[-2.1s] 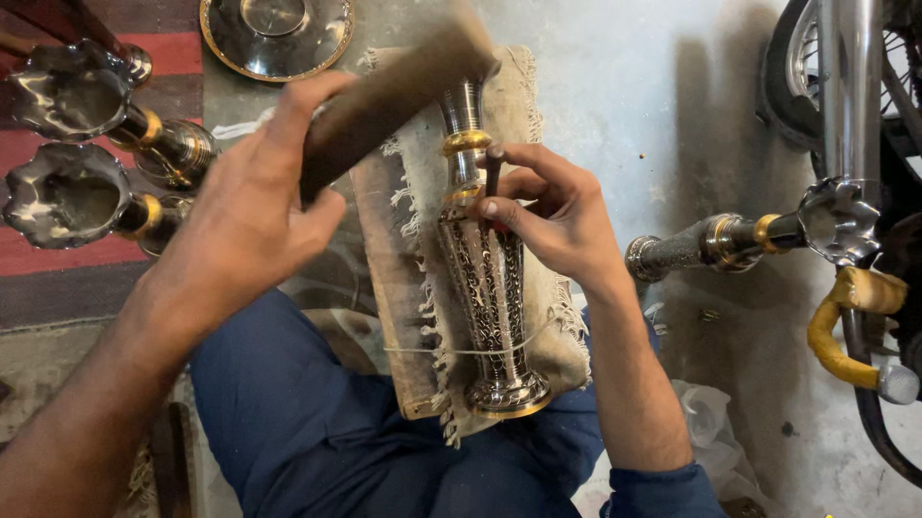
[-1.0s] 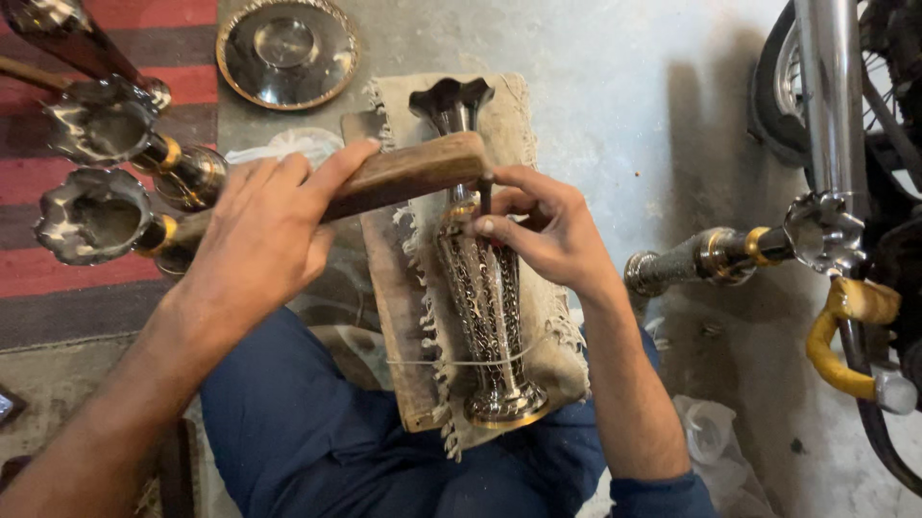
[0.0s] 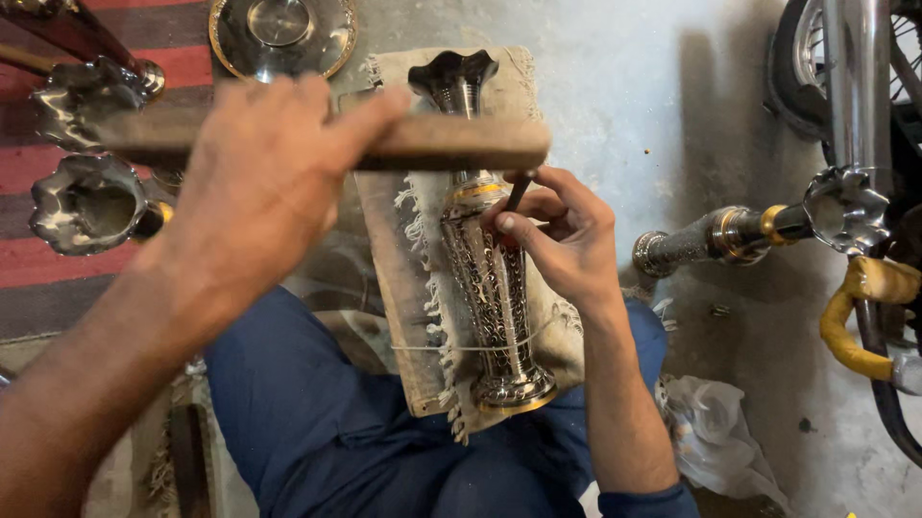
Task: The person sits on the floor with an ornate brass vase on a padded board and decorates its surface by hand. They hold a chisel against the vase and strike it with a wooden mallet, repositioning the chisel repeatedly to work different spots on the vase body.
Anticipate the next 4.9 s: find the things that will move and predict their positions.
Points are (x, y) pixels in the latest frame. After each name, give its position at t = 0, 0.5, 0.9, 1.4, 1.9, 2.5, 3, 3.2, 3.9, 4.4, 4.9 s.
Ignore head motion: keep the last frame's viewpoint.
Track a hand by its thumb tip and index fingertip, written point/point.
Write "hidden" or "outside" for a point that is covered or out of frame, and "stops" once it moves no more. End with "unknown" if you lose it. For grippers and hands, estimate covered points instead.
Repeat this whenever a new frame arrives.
wooden mallet stick: (329, 141) (355, 147) (377, 137) (347, 140) (389, 111) (330, 154) (360, 344) (354, 356) (354, 356) (349, 286) (356, 132)
small metal chisel: (513, 200) (514, 192) (516, 193) (517, 192) (514, 194) (526, 193) (586, 203) (587, 194) (522, 176) stops
left hand: (331, 143)/(392, 95) (339, 193)/(375, 96) (362, 197)/(387, 87) (329, 155)/(400, 77) (375, 176)/(394, 61) (312, 177)/(376, 108) (381, 358)/(364, 286) (512, 388)/(526, 362) (515, 364)/(514, 342) (370, 331)/(356, 280) (344, 186)/(353, 83)
right hand: (505, 220)/(511, 173) (504, 214)/(518, 163) (506, 215)/(521, 165) (506, 214)/(516, 167) (505, 216)/(514, 169) (516, 208)/(524, 165) (574, 207)/(597, 164) (579, 198)/(597, 164) (515, 192)/(521, 145) stops

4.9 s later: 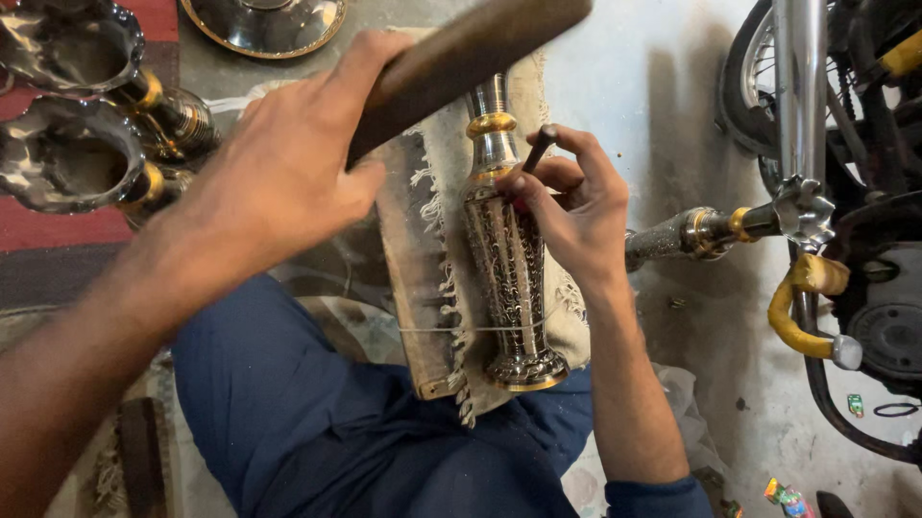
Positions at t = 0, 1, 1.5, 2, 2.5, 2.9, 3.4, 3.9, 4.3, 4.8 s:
wooden mallet stick: (403, 98) (354, 125) (382, 101) (395, 80) (370, 144) (374, 199) (369, 138) (355, 162) (355, 162) (357, 136)
small metal chisel: (530, 163) (523, 165) (521, 168) (527, 163) (522, 160) (510, 172) (506, 171) (501, 171) stops
left hand: (367, 158)/(395, 49) (348, 142)/(405, 53) (363, 142)/(403, 39) (358, 150)/(399, 39) (370, 219)/(358, 146) (407, 262)/(384, 215) (349, 200)/(375, 91) (341, 193)/(373, 94) (341, 189)/(366, 92) (346, 180)/(356, 79)
right hand: (519, 175)/(536, 135) (514, 182)/(526, 135) (513, 186)/(522, 143) (516, 177)/(534, 133) (515, 176)/(511, 135) (510, 191)/(511, 135) (506, 195)/(510, 137) (501, 198)/(507, 143) (500, 198)/(501, 146) (501, 196)/(492, 150)

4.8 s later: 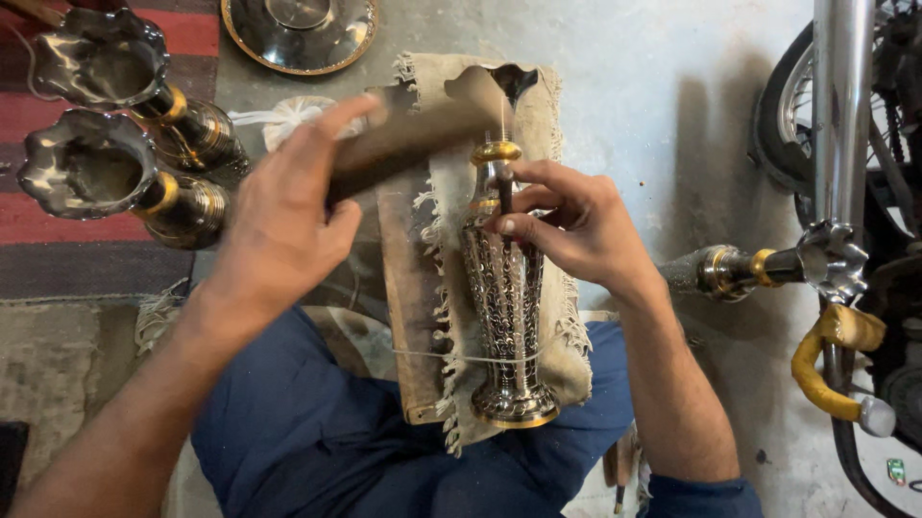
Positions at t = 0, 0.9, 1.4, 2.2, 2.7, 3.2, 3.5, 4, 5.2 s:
wooden mallet stick: (360, 158) (344, 156) (319, 238) (341, 217) (339, 203) (349, 216) (345, 202) (346, 196) (344, 219)
small metal chisel: (506, 201) (500, 190) (499, 194) (486, 191) (484, 194) (488, 197) (488, 200) (490, 205) (477, 204)
left hand: (352, 199)/(364, 104) (328, 187)/(380, 109) (376, 291)/(349, 221) (343, 263)/(319, 187) (340, 251)/(329, 158) (335, 250)/(338, 158) (338, 243)/(329, 148) (337, 245)/(346, 152) (333, 255)/(322, 168)
right hand: (506, 222)/(500, 176) (501, 215)/(500, 167) (505, 216)/(490, 166) (490, 215)/(477, 160) (489, 217)/(474, 163) (494, 221)/(475, 162) (495, 223)/(476, 172) (497, 225)/(475, 177) (489, 223)/(462, 172)

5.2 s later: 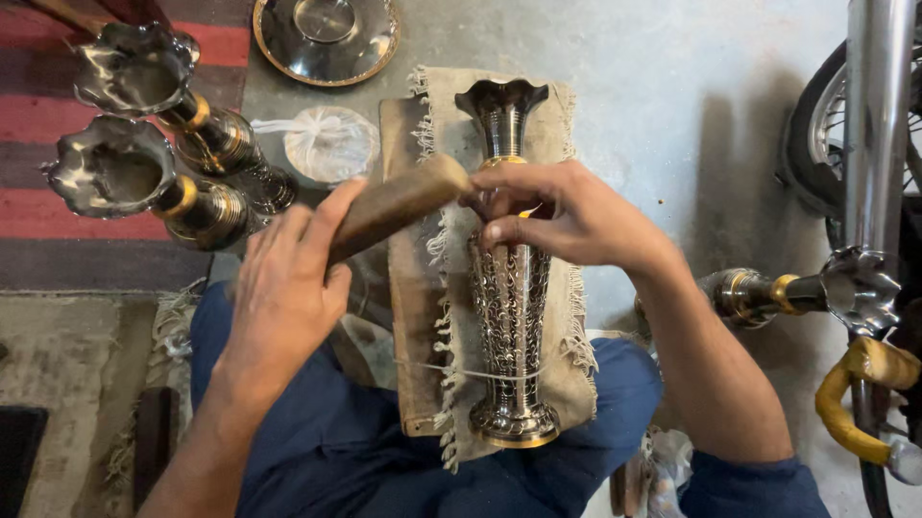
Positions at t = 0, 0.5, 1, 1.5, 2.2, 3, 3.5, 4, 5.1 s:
wooden mallet stick: (353, 227) (353, 358) (351, 361) (358, 349) (360, 153) (402, 129) (373, 119) (432, 118) (344, 97)
small metal chisel: (486, 217) (626, 237) (624, 249) (555, 223) (558, 219) (559, 218) (557, 217) (556, 218) (573, 214)
left hand: (342, 261)/(335, 177) (380, 373)/(375, 308) (570, 434)/(577, 421) (404, 356)/(388, 305) (356, 177)/(417, 108) (396, 148)/(474, 86) (385, 148)/(463, 79) (389, 128)/(472, 69) (394, 116)/(464, 70)
right hand: (496, 237)/(471, 185) (617, 239)/(640, 211) (616, 251)/(647, 215) (547, 231)/(573, 197) (542, 227)/(579, 198) (541, 223)/(578, 195) (542, 225)/(574, 193) (539, 227)/(570, 194) (561, 220)/(587, 196)

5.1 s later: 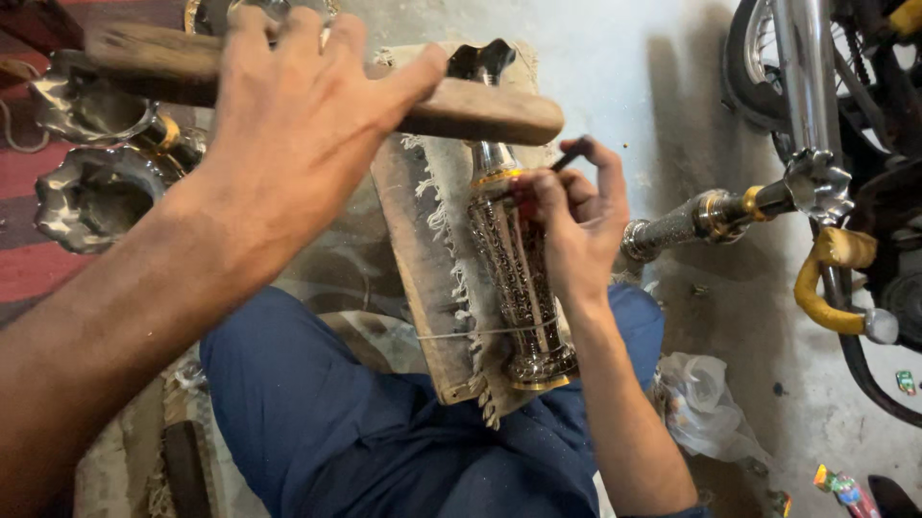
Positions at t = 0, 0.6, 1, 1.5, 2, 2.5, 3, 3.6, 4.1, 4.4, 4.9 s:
wooden mallet stick: (329, 86) (375, 179) (359, 163) (403, 147) (346, 154) (396, 125) (355, 148) (346, 136) (367, 238) (368, 241) (369, 148)
small metal chisel: (556, 168) (540, 187) (543, 186) (540, 185) (542, 183) (539, 184) (537, 182) (541, 178) (543, 164) (520, 169) (519, 164)
left hand: (377, 99)/(441, 39) (363, 222)/(387, 123) (359, 182)/(421, 88) (359, 169)/(421, 92) (355, 156)/(418, 82) (364, 160)/(411, 62) (359, 155)/(412, 77) (373, 140)/(427, 68) (423, 285)/(395, 226) (416, 288)/(392, 231) (358, 205)/(366, 104)
right hand: (545, 176)/(565, 149) (529, 196)/(553, 157) (532, 192)/(555, 153) (526, 194)/(553, 154) (528, 196)/(549, 152) (527, 197)/(544, 155) (526, 197)/(544, 151) (531, 190)/(555, 149) (534, 179)/(538, 134) (517, 186)/(513, 142) (514, 183)/(517, 137)

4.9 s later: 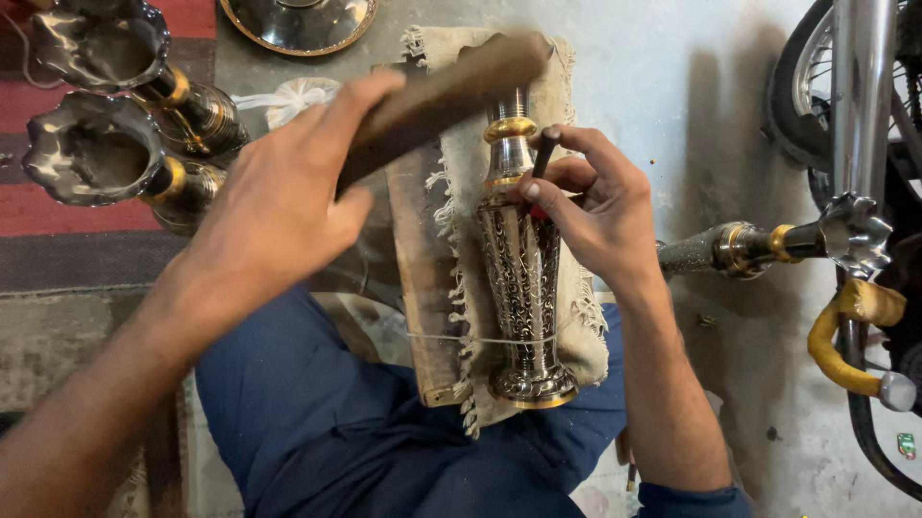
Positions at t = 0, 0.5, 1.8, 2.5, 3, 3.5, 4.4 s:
wooden mallet stick: (382, 129) (404, 118) (369, 127) (359, 109) (351, 204) (386, 207) (363, 176)
small metal chisel: (539, 167) (533, 168) (533, 172) (530, 169) (532, 179) (518, 181) (515, 181)
left hand: (363, 188)/(384, 83) (347, 174)/(410, 79) (365, 170)/(405, 59) (355, 144)/(413, 40) (405, 265)/(384, 199) (373, 262)/(365, 196) (362, 213)/(381, 115)
right hand: (531, 186)/(541, 138) (528, 189)/(539, 137) (529, 193)/(533, 140) (525, 190)/(529, 138) (526, 200)/(525, 152) (520, 203)/(521, 150) (516, 204)/(519, 149)

